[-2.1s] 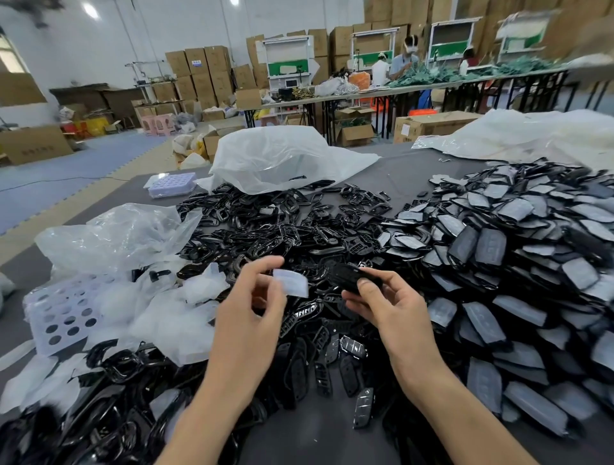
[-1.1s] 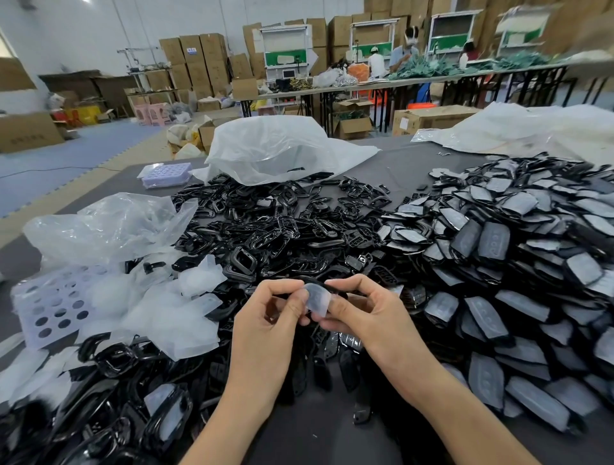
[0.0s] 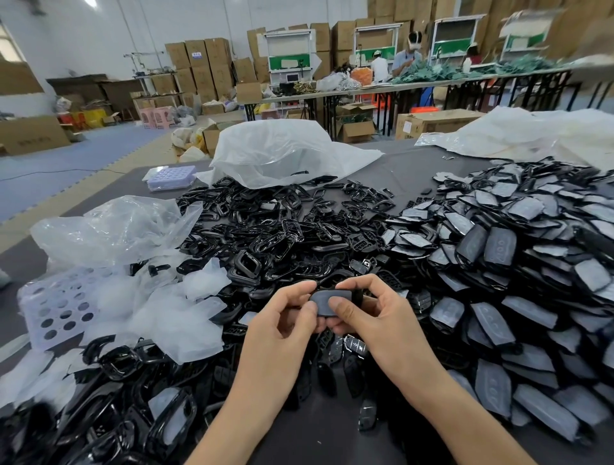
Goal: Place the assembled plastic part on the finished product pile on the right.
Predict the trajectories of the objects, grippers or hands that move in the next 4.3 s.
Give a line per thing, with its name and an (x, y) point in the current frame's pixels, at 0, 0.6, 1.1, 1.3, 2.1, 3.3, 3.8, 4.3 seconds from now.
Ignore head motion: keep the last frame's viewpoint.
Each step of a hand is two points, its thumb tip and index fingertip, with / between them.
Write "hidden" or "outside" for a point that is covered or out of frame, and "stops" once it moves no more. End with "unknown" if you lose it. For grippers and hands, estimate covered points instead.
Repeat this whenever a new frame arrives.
black plastic key fob shell: (335, 302) (333, 304) (339, 321) (339, 323) (364, 308) hidden hidden hidden
translucent protective film: (331, 302) (329, 305) (337, 322) (338, 325) (363, 308) hidden hidden hidden
left hand: (311, 305)/(320, 289) (315, 306)/(324, 300) (319, 315)/(339, 299) (321, 315)/(345, 296) (329, 323)/(352, 305) (325, 323)/(333, 274) (304, 337)/(300, 327) (293, 307)/(297, 310)
right hand: (332, 302)/(333, 290) (336, 294)/(327, 289) (327, 311)/(333, 309) (328, 313)/(339, 312) (350, 292)/(370, 301) (358, 290)/(343, 275) (338, 315)/(335, 302) (358, 287)/(349, 281)

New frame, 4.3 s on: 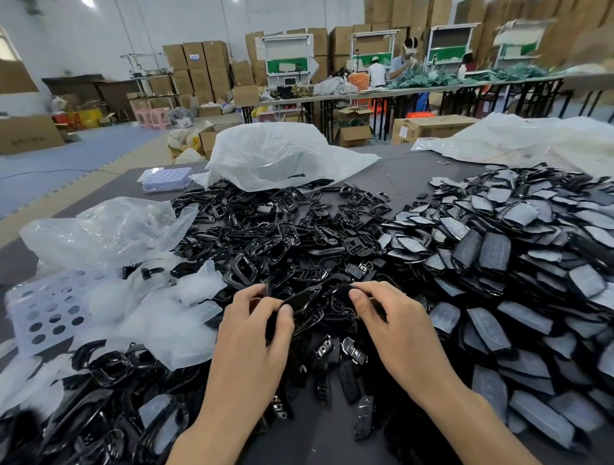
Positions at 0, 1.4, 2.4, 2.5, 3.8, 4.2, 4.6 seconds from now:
black plastic key fob shell: (293, 301) (306, 279) (305, 297) (338, 271) (427, 239) (343, 271) (323, 290)
translucent protective film: hidden hidden hidden hidden (365, 277) (317, 299) (317, 307)
left hand: (289, 312)/(293, 315) (305, 323)/(309, 289) (288, 301)/(297, 281) (285, 300)/(289, 282) (362, 278)/(358, 285) (305, 296)/(318, 283) (302, 299)/(313, 292)
right hand: (355, 292)/(346, 286) (317, 286)/(315, 276) (303, 299)/(300, 288) (338, 273)/(337, 262) (427, 238)/(432, 236) (343, 275)/(344, 269) (315, 296)/(316, 284)

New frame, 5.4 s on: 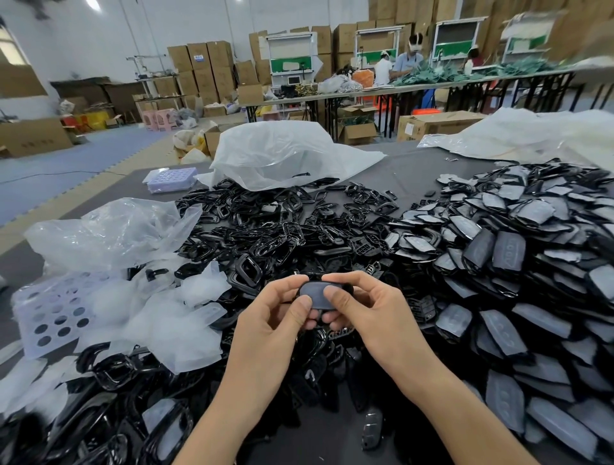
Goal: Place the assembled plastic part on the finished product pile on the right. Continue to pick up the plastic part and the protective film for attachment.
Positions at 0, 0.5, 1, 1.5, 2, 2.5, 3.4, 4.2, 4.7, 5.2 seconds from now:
black plastic key fob shell: (324, 294) (320, 300) (323, 298) (320, 297) (331, 308) (345, 296) (360, 254) hidden hidden hidden
translucent protective film: (320, 295) (317, 300) (319, 298) (317, 298) (329, 309) (345, 296) (358, 253) hidden hidden hidden
black plastic key fob shell: hidden hidden hidden hidden hidden hidden hidden (282, 309) (307, 318) (307, 320)
left hand: (307, 300)/(309, 281) (299, 300)/(307, 289) (307, 302)/(309, 294) (301, 297)/(311, 290) (315, 306)/(331, 292) (340, 335)/(363, 315) (294, 302)/(288, 269) (296, 315)/(289, 301) (329, 318)/(330, 315) (318, 323)/(320, 291)
right hand: (326, 290)/(320, 279) (321, 299)/(316, 285) (318, 297)/(316, 285) (326, 291)/(313, 284) (315, 297)/(316, 295) (337, 286)/(347, 292) (368, 257)/(362, 230) (322, 323)/(329, 304) (321, 305)/(315, 301) (310, 316)/(301, 298)

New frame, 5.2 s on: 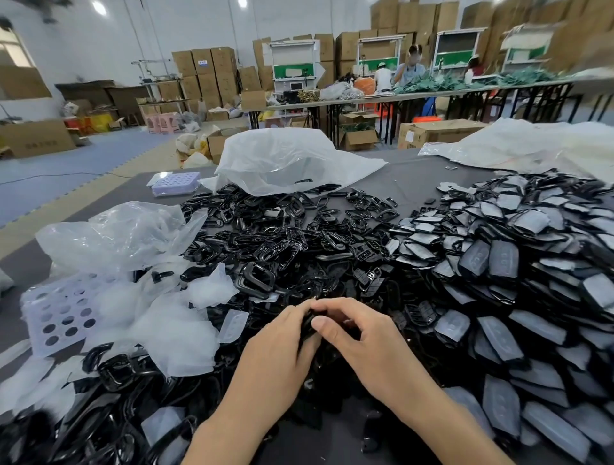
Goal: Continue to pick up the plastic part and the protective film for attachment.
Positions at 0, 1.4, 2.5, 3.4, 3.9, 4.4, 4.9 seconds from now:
black plastic key fob shell: (311, 324) (311, 312) (325, 309) (348, 295) (346, 295) (349, 294) (341, 293)
left hand: (321, 327)/(323, 296) (303, 304)/(313, 302) (316, 309)/(321, 295) (242, 312)/(234, 304) (248, 312)/(246, 307) (255, 312)/(258, 306) (308, 306)/(307, 285)
right hand: (314, 320)/(306, 302) (351, 297)/(349, 282) (335, 304)/(322, 288) (346, 295)/(347, 287) (347, 297)/(346, 287) (347, 296)/(346, 287) (342, 293)/(341, 282)

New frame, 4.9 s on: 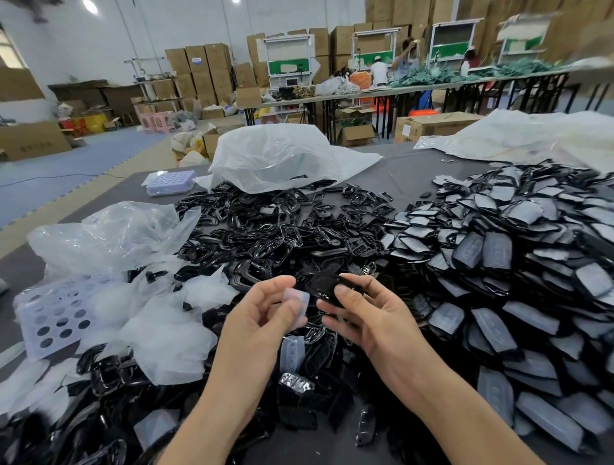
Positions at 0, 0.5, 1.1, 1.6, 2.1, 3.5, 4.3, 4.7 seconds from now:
black plastic key fob shell: (333, 289) (329, 291) (348, 279) (326, 298) (320, 301) (334, 299) (333, 307) (339, 327)
translucent protective film: (296, 303) (314, 312) (325, 326) (313, 308) (315, 301) (330, 300) (328, 308) (338, 330)
left hand: (300, 302)/(299, 281) (310, 307)/(317, 312) (321, 311)/(334, 305) (304, 299)/(301, 297) (297, 300)/(302, 290) (308, 307)/(319, 296) (311, 313)/(318, 309) (320, 315)/(340, 301)
right hand: (334, 288)/(333, 278) (336, 293)/(331, 281) (350, 283)/(352, 272) (316, 303)/(318, 295) (323, 300)/(319, 290) (326, 300)/(325, 285) (323, 298)/(319, 296) (323, 312)/(330, 313)

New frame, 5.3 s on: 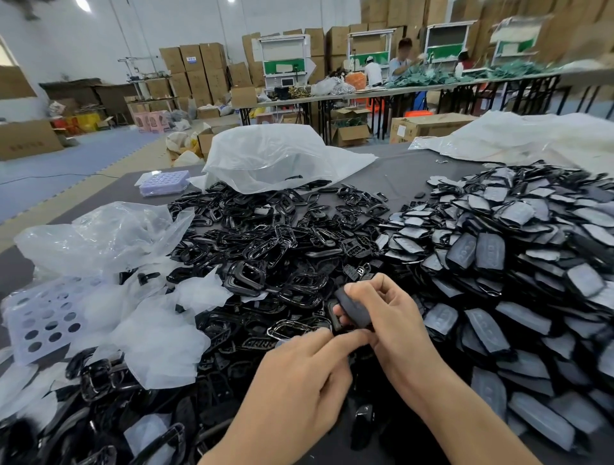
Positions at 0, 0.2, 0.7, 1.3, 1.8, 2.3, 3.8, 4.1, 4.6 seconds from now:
black plastic key fob shell: (352, 308) (349, 312) (313, 312) (509, 259) hidden hidden hidden hidden hidden
translucent protective film: (352, 308) (348, 312) (312, 312) (509, 258) hidden hidden hidden hidden hidden
glossy black key fob frame: hidden hidden hidden hidden (271, 267) (276, 287) (253, 294) (258, 313) (283, 325)
black plastic button insert: hidden hidden hidden hidden hidden hidden (330, 269) (353, 271) (350, 306)
left hand: (345, 354)/(370, 329) (305, 312)/(321, 299) (290, 304)/(295, 297) (279, 306)/(277, 282) (275, 277)/(268, 261) (284, 309)/(283, 291) (243, 291)/(243, 268) (268, 316)/(274, 294) (286, 332)/(286, 323)
right hand: (342, 290)/(364, 300) (335, 293)/(356, 304) (314, 314)/(302, 294) (365, 279)/(372, 236) (358, 291)/(343, 271) (444, 236)/(488, 207) (320, 289)/(326, 285) (336, 274)/(330, 278) (332, 293)/(338, 314)

